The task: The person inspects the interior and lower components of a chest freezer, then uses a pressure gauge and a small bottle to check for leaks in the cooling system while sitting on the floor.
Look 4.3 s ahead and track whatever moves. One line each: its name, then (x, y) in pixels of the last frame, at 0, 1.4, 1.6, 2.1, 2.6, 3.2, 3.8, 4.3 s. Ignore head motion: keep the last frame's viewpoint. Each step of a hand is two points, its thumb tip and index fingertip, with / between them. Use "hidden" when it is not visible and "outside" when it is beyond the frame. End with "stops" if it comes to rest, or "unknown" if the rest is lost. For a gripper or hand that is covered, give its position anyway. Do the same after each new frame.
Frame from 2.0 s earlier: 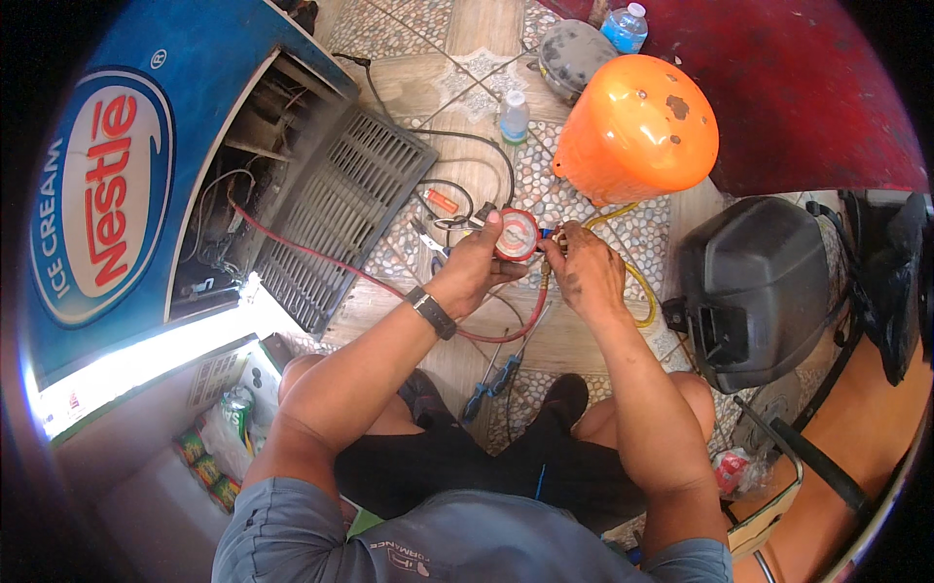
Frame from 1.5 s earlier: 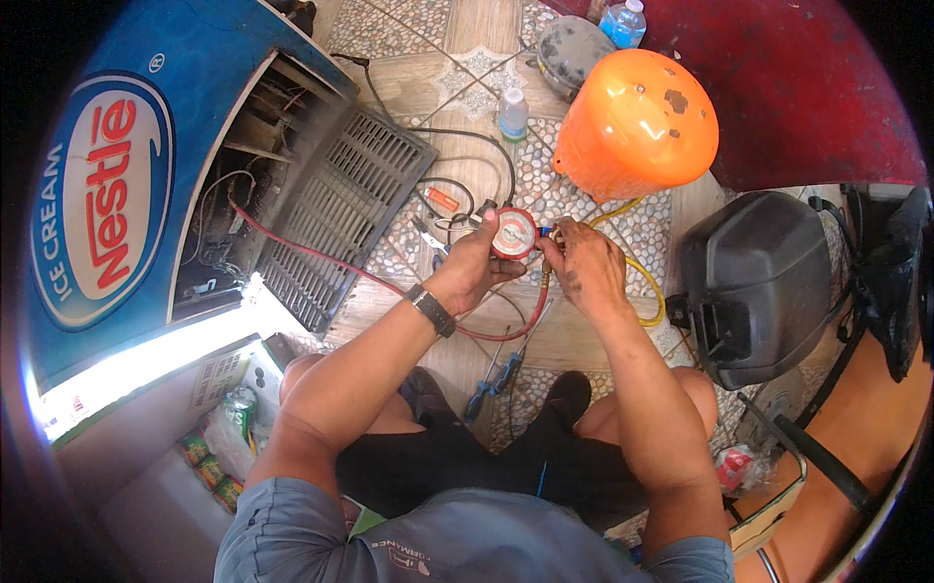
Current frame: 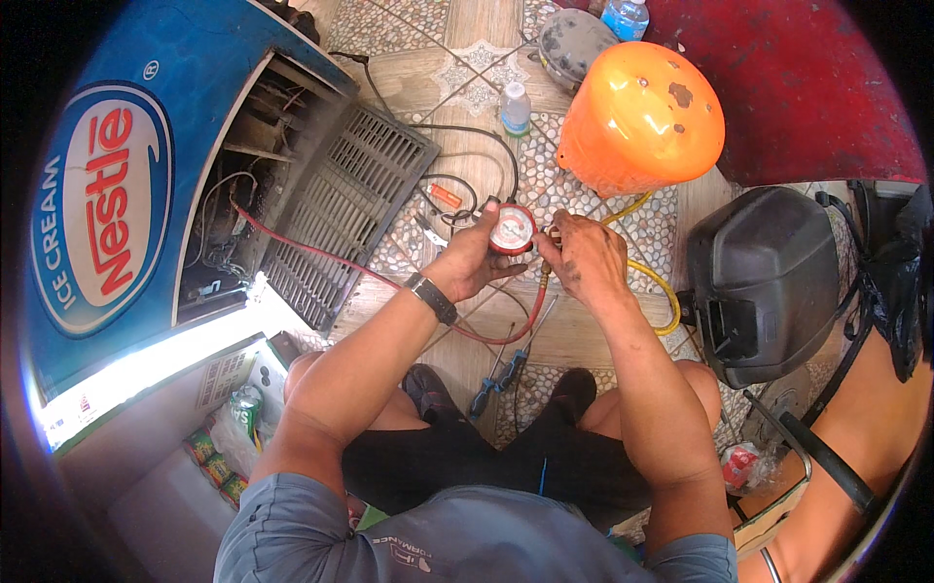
red pressure gauge with hoses: (511, 229) (524, 237) (525, 240) (520, 248) (515, 247) (518, 248) (514, 232) (512, 235)
left hand: (493, 203)/(520, 219) (288, 111)/(286, 115) (271, 88)/(265, 105) (267, 72)/(270, 86) (267, 75)/(271, 81) (274, 72)/(280, 89) (397, 188)/(411, 198) (505, 235)/(517, 244)
right hand: (539, 239)/(560, 228) (555, 239)/(579, 229) (557, 242)/(581, 228) (550, 247)/(575, 234) (546, 247)/(570, 237) (549, 247)/(573, 236) (547, 234)/(572, 224) (547, 233)/(572, 224)

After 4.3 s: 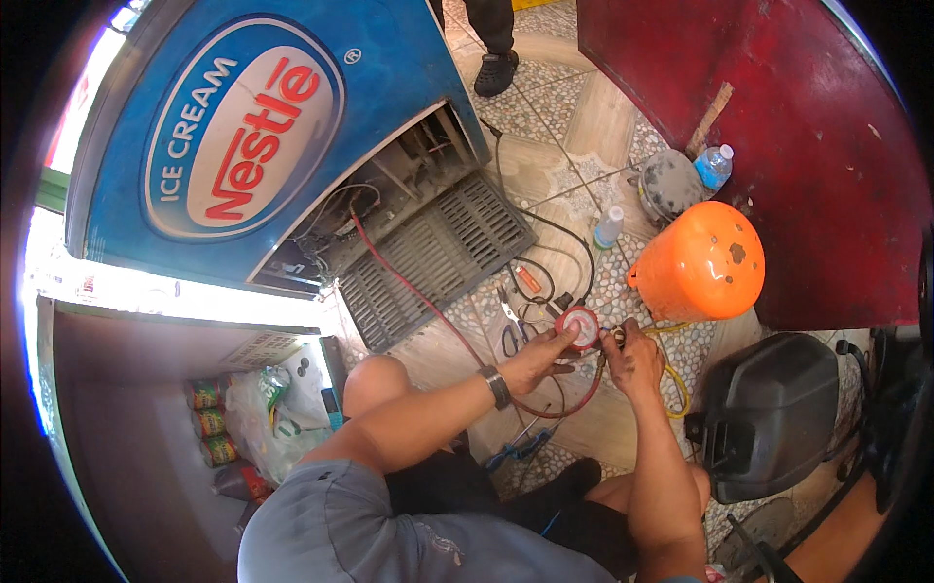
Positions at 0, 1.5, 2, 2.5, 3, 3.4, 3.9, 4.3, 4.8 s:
red pressure gauge with hoses: (579, 328) (564, 321) (584, 325) (590, 300) (580, 301) (582, 301) (583, 305) (581, 311) (588, 318)
left hand: (577, 326)/(578, 336) (424, 137)/(412, 144) (436, 146)/(424, 150) (537, 278)/(535, 294) (566, 280)/(590, 286) (568, 279)/(592, 288) (572, 281)/(594, 296) (572, 288)/(591, 301) (581, 297)/(598, 311)
right hand: (608, 334)/(627, 332) (603, 330)/(621, 327) (612, 333)/(629, 331) (619, 315)/(638, 316) (599, 327)/(620, 322) (600, 329)/(619, 325) (601, 331)/(619, 329) (609, 347)/(609, 322) (604, 336)/(624, 324)

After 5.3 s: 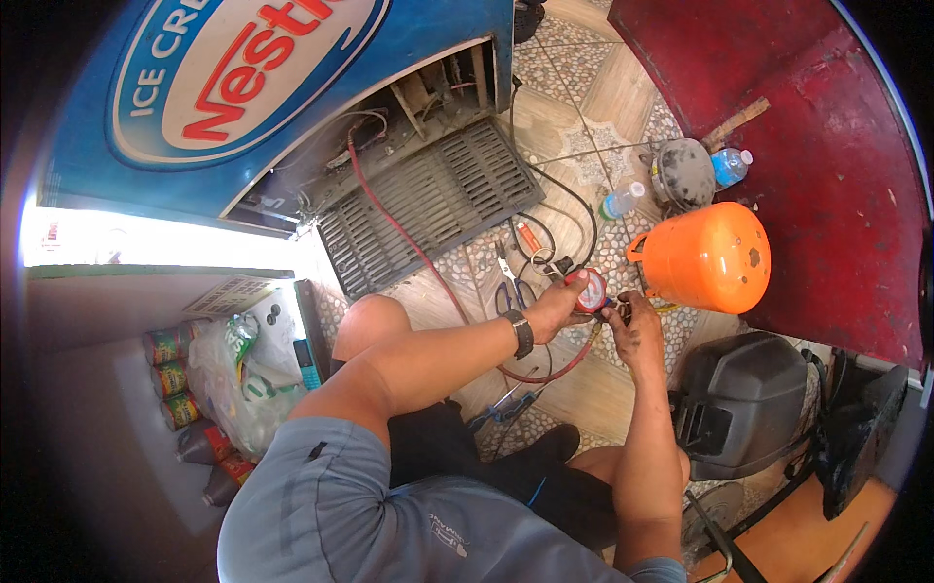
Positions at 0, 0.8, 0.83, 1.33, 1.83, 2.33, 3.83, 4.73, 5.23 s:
right hand: (604, 312)/(621, 300) (610, 322)/(618, 295) (611, 322)/(618, 295) (615, 321)/(618, 293) (621, 324)/(618, 296) stops

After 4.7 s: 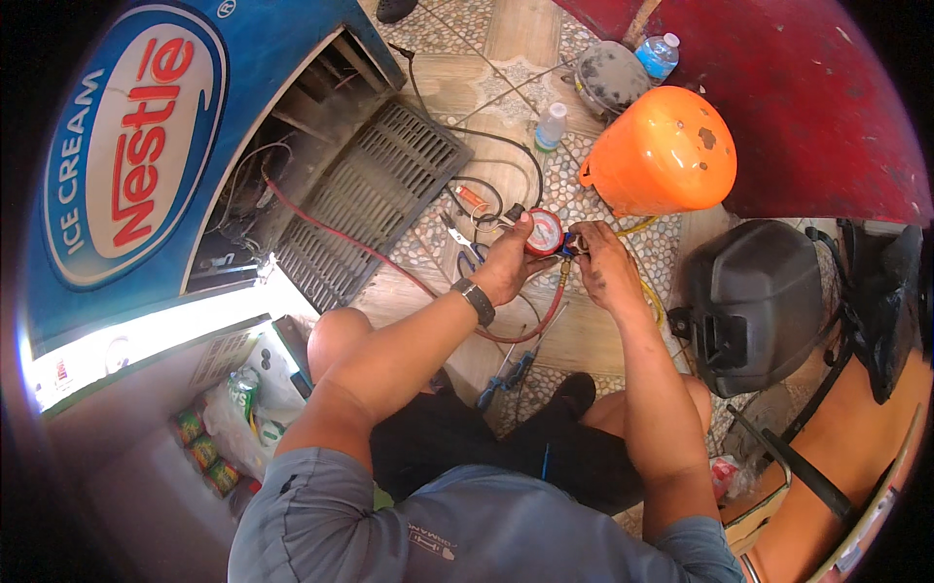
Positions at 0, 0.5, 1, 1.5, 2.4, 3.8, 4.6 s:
red pressure gauge with hoses: (541, 232) (542, 231) (541, 232) (552, 235) (558, 274) (567, 275) (567, 275)
black toolbox lid: (753, 305) (753, 305) (753, 305) (753, 305) (753, 305) (753, 305) (798, 314)
left hand: (525, 212)/(548, 222) (537, 211)/(556, 222) (539, 211)/(557, 220) (546, 214)/(562, 224) (540, 235)/(527, 240) (305, 162)/(309, 153) (792, 319)/(831, 337)
right hand: (585, 256)/(577, 228) (590, 256)/(581, 231) (579, 249)/(593, 233) (582, 253)/(595, 237) (591, 279)/(604, 272) (667, 378)/(690, 362) (815, 379)/(824, 375)

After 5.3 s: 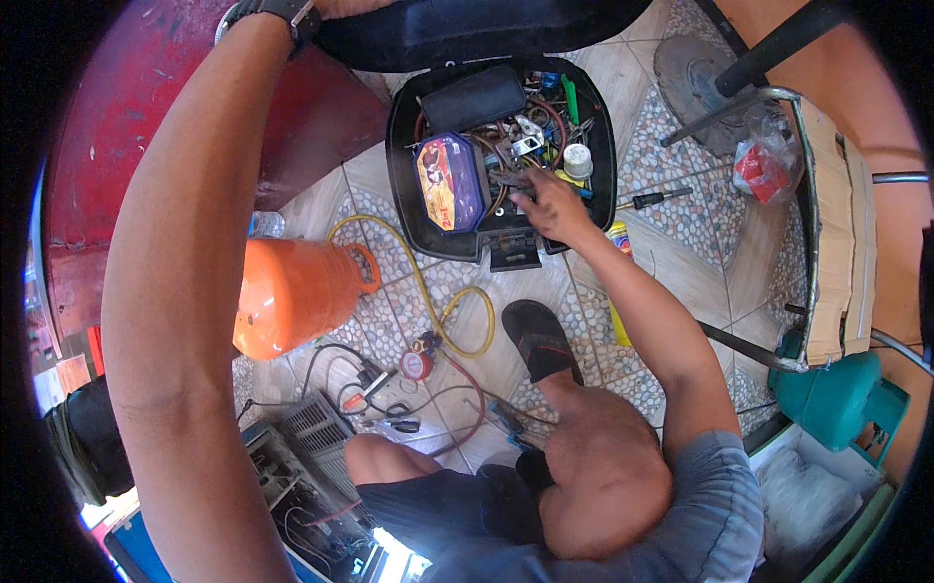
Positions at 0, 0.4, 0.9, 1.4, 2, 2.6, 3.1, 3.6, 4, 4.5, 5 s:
black toolbox lid: (482, 26) (480, 30) (482, 29) (479, 27) (472, 23) (480, 22) (505, 20) (511, 15) (509, 13) (515, 22) (508, 19)
black zip pouch: (473, 98) (473, 98) (473, 98) (473, 98) (473, 98) (489, 89) (558, 174) (535, 166) stops
right hand: (513, 197)/(522, 178) (453, 205)/(483, 164) (466, 200)/(485, 170) (546, 135)/(538, 103) (501, 174)/(511, 142) (535, 99)/(549, 83) (598, 147)/(591, 125) (484, 105)/(478, 103) (488, 114)/(479, 107) (530, 118)/(534, 111) (495, 131)/(482, 124)

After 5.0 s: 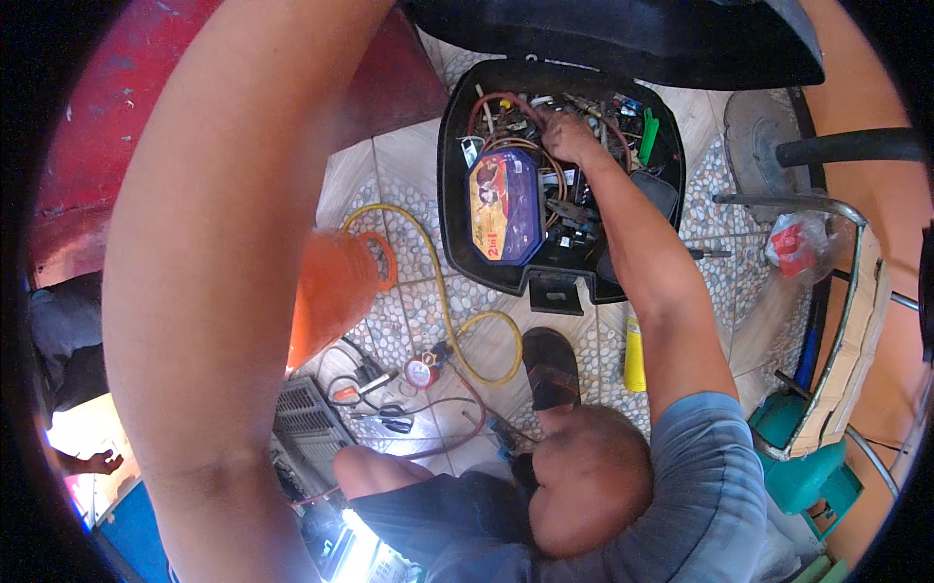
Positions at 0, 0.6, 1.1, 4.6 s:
right hand: (552, 139)/(538, 126) (577, 137)/(576, 127) (566, 125)/(561, 111) (569, 94)/(563, 90)

